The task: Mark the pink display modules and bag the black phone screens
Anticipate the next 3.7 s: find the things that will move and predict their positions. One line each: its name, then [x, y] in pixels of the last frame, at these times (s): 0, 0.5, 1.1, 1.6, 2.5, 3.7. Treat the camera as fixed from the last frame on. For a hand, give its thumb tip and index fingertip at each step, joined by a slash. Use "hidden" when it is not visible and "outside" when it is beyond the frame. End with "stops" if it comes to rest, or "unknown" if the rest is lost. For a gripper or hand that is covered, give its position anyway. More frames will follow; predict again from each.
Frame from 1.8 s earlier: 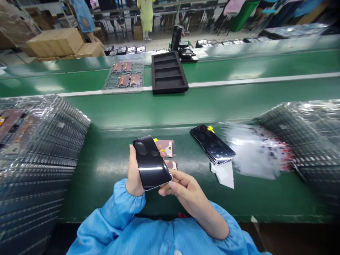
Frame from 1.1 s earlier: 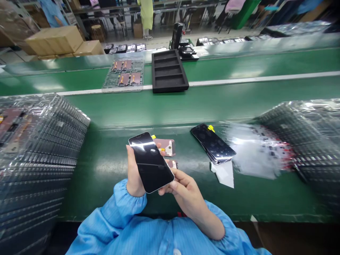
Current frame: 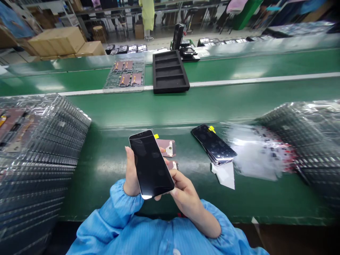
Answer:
left hand: [127, 147]/[163, 150] [124, 149]/[162, 151] [127, 147]/[164, 156] [132, 143]/[161, 153] [132, 148]/[150, 140] [147, 177]/[139, 135]
right hand: [170, 189]/[163, 183] [169, 192]/[162, 186] [169, 182]/[162, 186] [163, 191]/[157, 181] [167, 202]/[152, 187] [167, 209]/[153, 200]

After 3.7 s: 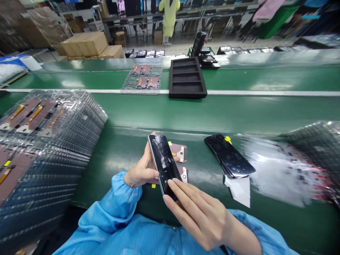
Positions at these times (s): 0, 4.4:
black phone screen with protective film and yellow tab: [164, 165] [160, 176]
left hand: [163, 174]/[155, 134] [172, 196]/[161, 171]

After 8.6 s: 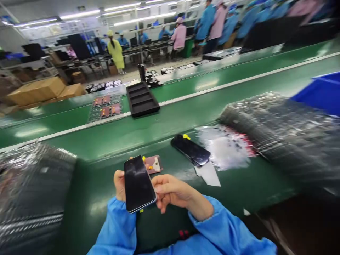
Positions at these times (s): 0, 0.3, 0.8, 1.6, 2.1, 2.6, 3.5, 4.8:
black phone screen with protective film and yellow tab: [139, 184] [140, 184] [139, 184] [149, 207] [147, 204] [151, 204] [150, 189] [151, 199]
left hand: [125, 172]/[140, 161] [127, 173]/[143, 162] [125, 173]/[135, 159] [131, 184]/[153, 180] [130, 192]/[148, 188] [133, 196]/[148, 181] [136, 206]/[133, 177] [136, 223]/[141, 172]
right hand: [156, 189]/[150, 188] [156, 194]/[151, 192] [158, 201]/[150, 191] [162, 214]/[160, 218] [165, 216]/[162, 220] [158, 200]/[163, 213] [159, 202]/[152, 179] [161, 209]/[153, 188]

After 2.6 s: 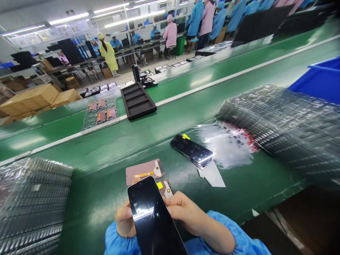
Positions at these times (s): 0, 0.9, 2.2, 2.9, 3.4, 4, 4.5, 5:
black phone screen with protective film and yellow tab: [153, 220] [151, 202] [152, 214] [153, 215] [152, 209] [142, 219] [158, 187] [160, 191]
left hand: [132, 211]/[148, 192] [136, 225]/[131, 191] [137, 247]/[139, 182] outside/[137, 189] [134, 239]/[137, 180] [118, 184]/[152, 182] [139, 190]/[151, 189] [150, 204]/[149, 208]
right hand: [160, 214]/[167, 228] [161, 215]/[152, 191] [165, 224]/[153, 201] [166, 224]/[154, 204] [166, 222]/[154, 197] [158, 204]/[153, 216] [168, 185]/[169, 193] [170, 188]/[168, 194]

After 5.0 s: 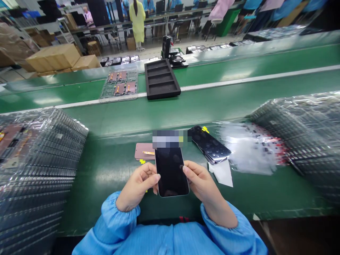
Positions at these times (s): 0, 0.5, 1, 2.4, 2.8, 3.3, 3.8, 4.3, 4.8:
black phone screen with protective film and yellow tab: [171, 167] [172, 169] [171, 170] [169, 153] [170, 152] [158, 159] [145, 164] [146, 165] [149, 169]
left hand: [161, 174]/[157, 178] [161, 178]/[157, 181] [157, 178]/[154, 179] [164, 179]/[161, 184] [161, 175]/[157, 187] [141, 165]/[159, 156] [147, 160]/[154, 153] [157, 163]/[157, 153] [156, 164]/[158, 154]
right hand: [182, 167]/[176, 172] [185, 170]/[183, 178] [186, 178]/[183, 179] [180, 176]/[172, 170] [180, 173]/[171, 168] [174, 177]/[164, 181] [168, 184]/[161, 171] [166, 189]/[156, 178] [164, 191]/[155, 180]

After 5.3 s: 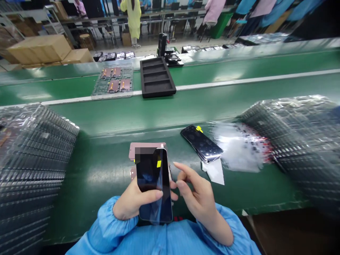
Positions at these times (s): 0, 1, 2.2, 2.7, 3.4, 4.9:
black phone screen with protective film and yellow tab: [155, 186] [160, 191] [157, 187] [157, 188] [158, 189] [163, 193]
left hand: [165, 194]/[171, 182] [171, 200]/[177, 184] [162, 187]/[165, 175] [162, 187]/[168, 174] [162, 188]/[170, 177] [165, 187]/[171, 178]
right hand: [180, 180]/[174, 163] [175, 173]/[168, 171] [176, 181]/[173, 188] [175, 181]/[173, 189] [176, 185]/[174, 192] [180, 184]/[174, 184]

